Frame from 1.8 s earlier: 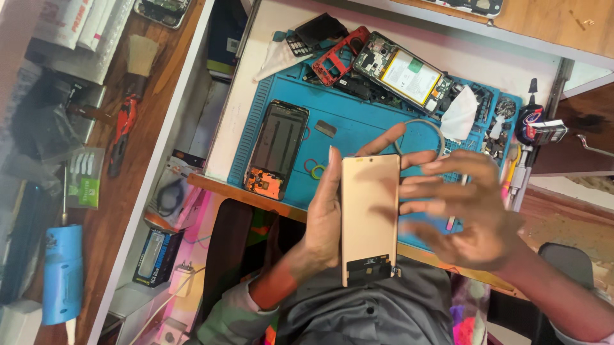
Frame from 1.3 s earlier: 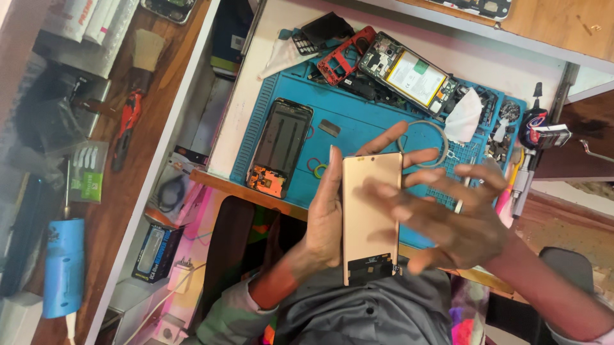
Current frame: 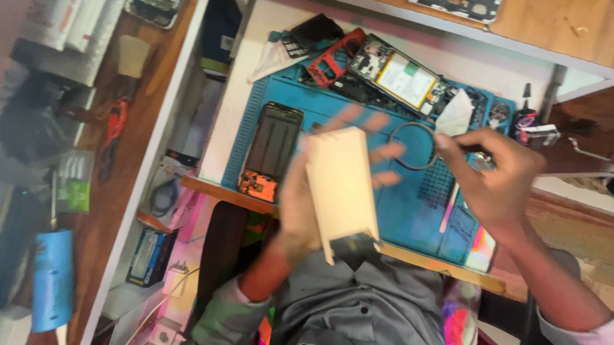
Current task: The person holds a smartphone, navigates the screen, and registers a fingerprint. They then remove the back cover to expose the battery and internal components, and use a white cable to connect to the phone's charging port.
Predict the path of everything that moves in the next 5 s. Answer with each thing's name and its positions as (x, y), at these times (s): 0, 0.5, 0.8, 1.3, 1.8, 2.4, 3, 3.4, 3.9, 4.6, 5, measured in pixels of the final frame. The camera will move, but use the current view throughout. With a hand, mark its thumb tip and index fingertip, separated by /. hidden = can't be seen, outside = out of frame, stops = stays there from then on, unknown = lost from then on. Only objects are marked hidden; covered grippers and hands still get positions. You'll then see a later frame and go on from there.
copper-backed phone display panel: (342, 194) (276, 149) (274, 151) (279, 153) (290, 156) (376, 160) (376, 167) stops
thin roll of white tape: (414, 146) (421, 136) (354, 200) (358, 137) (405, 127) (439, 153) (447, 163) (458, 162) (459, 165) (467, 151) (440, 162)
left hand: (302, 136)/(357, 109) (209, 115)/(254, 84) (209, 117)/(252, 82) (216, 115)/(258, 84) (236, 121)/(274, 93) (324, 133)/(342, 113) (347, 185)/(354, 136) (348, 191)/(355, 138) (354, 191)/(362, 130) (373, 194)/(379, 156) (387, 196)/(386, 184)
right hand: (438, 146)/(448, 135) (430, 155)/(436, 142) (377, 181)/(365, 191) (393, 139)/(381, 142) (384, 151)/(401, 125) (416, 187)/(432, 147) (432, 189)/(454, 152) (437, 185)/(449, 157) (436, 189)/(444, 162) (469, 162)/(458, 154) (461, 184)/(440, 177)

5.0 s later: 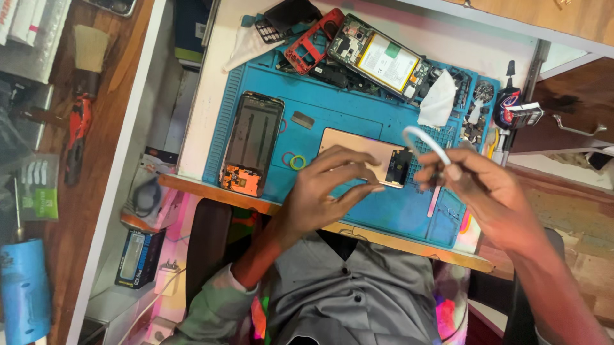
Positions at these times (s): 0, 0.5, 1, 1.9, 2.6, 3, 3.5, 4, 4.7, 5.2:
thin roll of white tape: (427, 152) (399, 213) (388, 232) (388, 156) (365, 155) stops
left hand: (374, 189)/(372, 177) (371, 209)/(375, 196) (348, 211)/(353, 206) (319, 159)/(326, 147) (324, 159)/(325, 141) (329, 161)/(325, 138) (329, 161)/(325, 137) (329, 162)/(325, 137) (330, 162)/(326, 139) (329, 162)/(326, 133)
right hand: (450, 173)/(429, 165) (429, 191)/(398, 194) (396, 202)/(371, 209) (373, 150)/(368, 141) (350, 141)/(349, 130) (348, 137)/(348, 128) stops

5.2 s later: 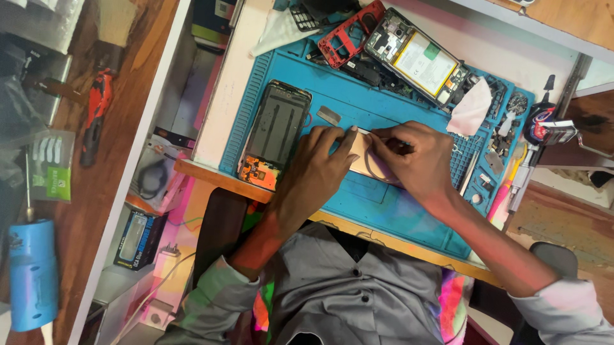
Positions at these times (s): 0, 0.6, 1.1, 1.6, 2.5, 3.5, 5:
thin roll of white tape: (391, 157) (407, 157) (406, 156) (406, 155) (405, 156) (417, 164) (432, 174)
left hand: (355, 161)/(355, 131) (355, 159)/(350, 130) (355, 159)/(349, 128) (355, 159)/(349, 128) (356, 160)/(349, 128) (360, 162)/(362, 128) (380, 180)/(379, 140)
right hand: (374, 138)/(377, 129) (392, 154)/(384, 148) (385, 148)/(385, 145) (385, 147)/(382, 141) (384, 147)/(387, 145) (402, 163)/(389, 149) (417, 166)/(408, 155)

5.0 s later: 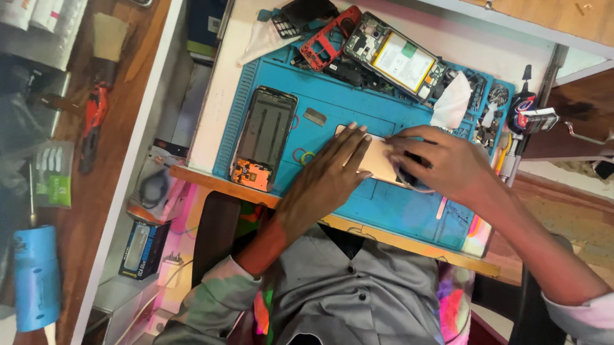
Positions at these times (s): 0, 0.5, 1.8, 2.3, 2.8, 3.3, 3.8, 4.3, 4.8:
thin roll of white tape: (418, 168) (424, 168) (424, 169) (429, 172) (442, 176) (442, 176) (443, 177) (446, 182) (448, 180)
left hand: (370, 177)/(366, 138) (369, 174)/(364, 135) (369, 175)/(365, 136) (384, 181)/(383, 137) (385, 180)/(383, 136) (386, 181)/(384, 137) (387, 177)/(389, 135) (408, 150)/(391, 161) (407, 152)/(389, 169)
right hand: (403, 161)/(394, 151) (420, 162)/(397, 150) (419, 164)/(398, 151) (418, 170)/(405, 156) (425, 167)/(417, 155) (423, 169)/(414, 154) (426, 172)/(414, 155) (440, 157)/(446, 151) (433, 164)/(437, 158)

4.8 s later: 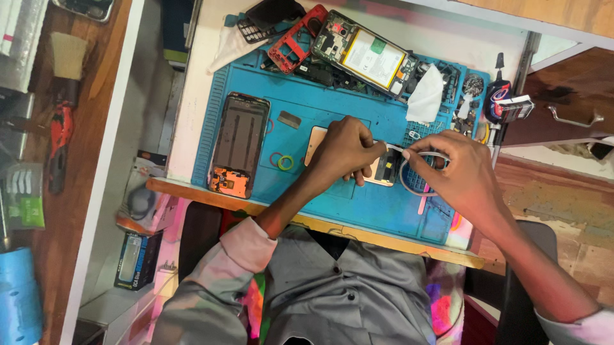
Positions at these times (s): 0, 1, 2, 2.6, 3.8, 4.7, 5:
copper-backed phone display panel: (353, 156) (353, 156) (356, 155) (354, 186) (345, 155) (327, 157) (327, 157)
thin roll of white tape: (425, 173) (422, 172) (461, 177) (467, 173) (435, 182) (362, 176) (357, 176)
left hand: (384, 147)/(368, 164) (390, 144)/(366, 159) (372, 160)/(369, 133) (369, 173)/(373, 151) (330, 177)/(304, 117) (334, 184)/(331, 159) (325, 174)/(324, 155)
right hand: (408, 158)/(414, 151) (406, 159)/(405, 149) (435, 174)/(438, 158) (451, 166)/(454, 149) (419, 177)/(420, 164) (344, 178)/(340, 165) (344, 177)/(337, 162)

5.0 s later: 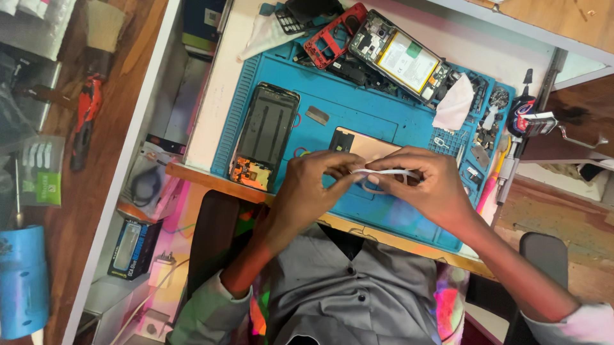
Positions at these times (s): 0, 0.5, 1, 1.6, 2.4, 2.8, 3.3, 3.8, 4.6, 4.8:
thin roll of white tape: (390, 180) (374, 157) (374, 157) (374, 158) (373, 155) (378, 152) stops
left hand: (358, 176)/(358, 157) (329, 137)/(329, 130) (334, 142)/(334, 133) (334, 143)/(333, 133) (330, 151)/(335, 130) (333, 151)/(335, 129) (333, 151)/(335, 130) (333, 152)/(334, 130) (338, 151)/(340, 131) (340, 151)/(346, 130)
right hand: (377, 180)/(370, 165) (363, 141)/(363, 131) (358, 141)/(360, 132) (358, 143)/(359, 132) (357, 145)/(356, 126) (362, 144)/(360, 145) (362, 148)/(356, 142) (365, 150)/(356, 140) stops

